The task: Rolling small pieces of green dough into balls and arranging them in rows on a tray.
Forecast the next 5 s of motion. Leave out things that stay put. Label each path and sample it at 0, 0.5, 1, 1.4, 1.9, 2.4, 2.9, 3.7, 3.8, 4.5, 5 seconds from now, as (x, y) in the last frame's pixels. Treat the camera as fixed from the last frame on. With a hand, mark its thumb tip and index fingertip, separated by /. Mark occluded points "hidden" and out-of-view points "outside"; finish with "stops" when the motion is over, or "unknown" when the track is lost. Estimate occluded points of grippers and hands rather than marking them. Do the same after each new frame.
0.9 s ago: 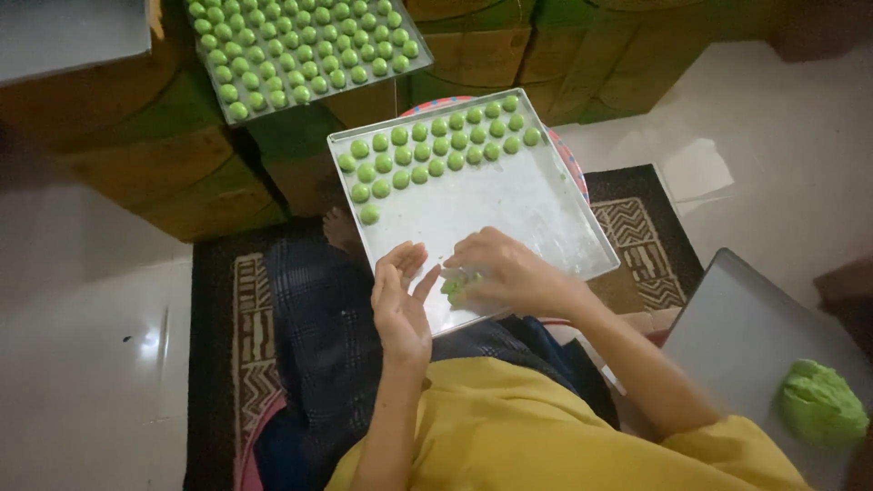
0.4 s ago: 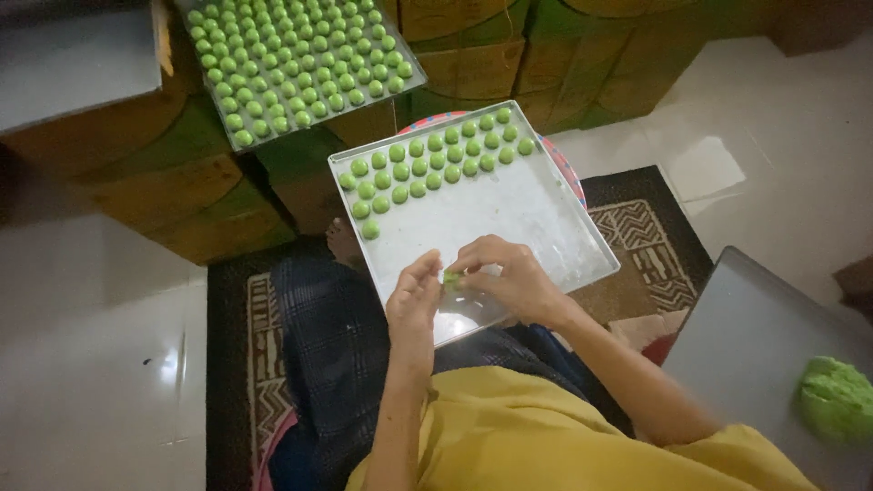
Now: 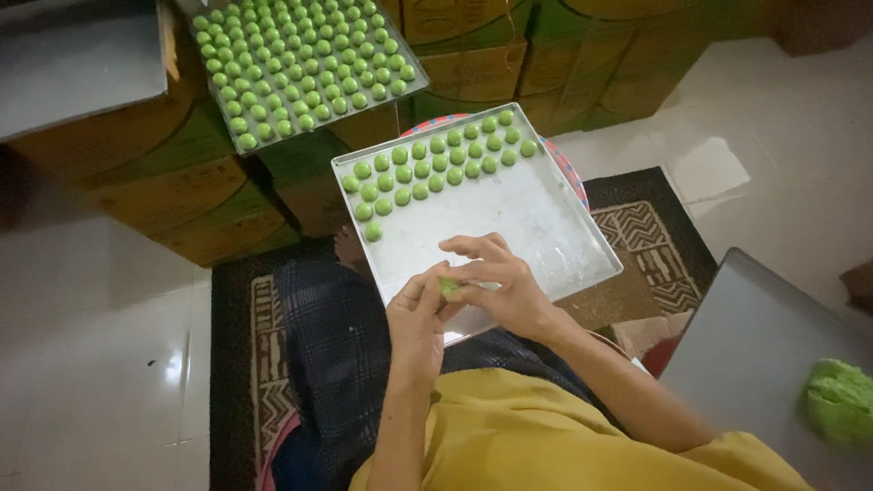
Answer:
left hand: (434, 279)/(444, 266) (443, 284)/(441, 262) (445, 289)/(446, 261) (433, 284)/(443, 290) (436, 282)/(459, 293) (455, 290)/(466, 292) (414, 278)/(444, 269) (392, 279)/(448, 246) (373, 275)/(433, 246) (360, 285)/(426, 242) (362, 284)/(418, 244)
right hand: (448, 299)/(440, 271) (450, 298)/(439, 274) (450, 300)/(438, 277) (454, 305)/(438, 276) (451, 311)/(438, 280) (457, 291)/(456, 287) (472, 285)/(461, 284) (434, 392)/(397, 317) (431, 358)/(407, 287) (434, 364)/(409, 309) (440, 407)/(398, 350)

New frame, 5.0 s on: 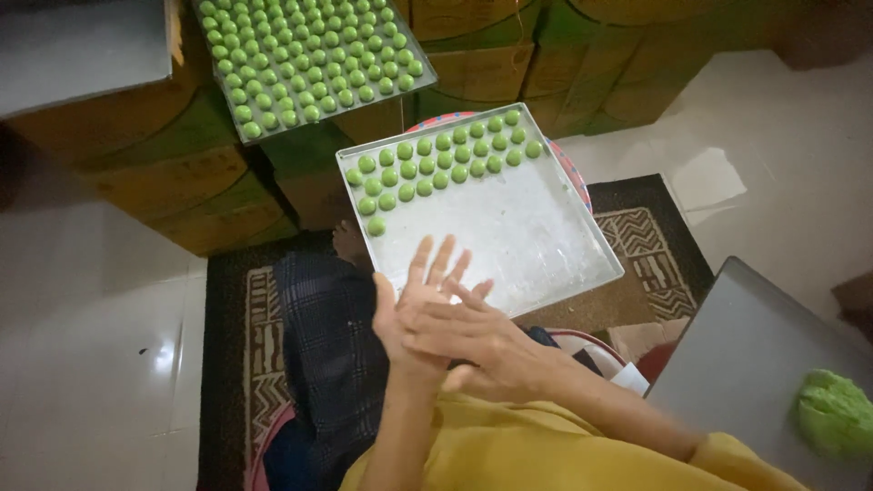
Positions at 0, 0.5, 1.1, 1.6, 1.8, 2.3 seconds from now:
small green dough piece: hidden (427, 320) (457, 283) (455, 283) (458, 281) (447, 224)
left hand: (368, 275)/(425, 236) (358, 274)/(410, 237) (435, 278)/(454, 253) (435, 266)/(469, 278) (429, 266)/(464, 279) (417, 269)/(441, 255)
right hand: (447, 399)/(405, 341) (464, 353)/(428, 321) (445, 304)/(452, 268) (444, 330)/(442, 260) (441, 304)/(443, 269) (437, 242)/(440, 213)

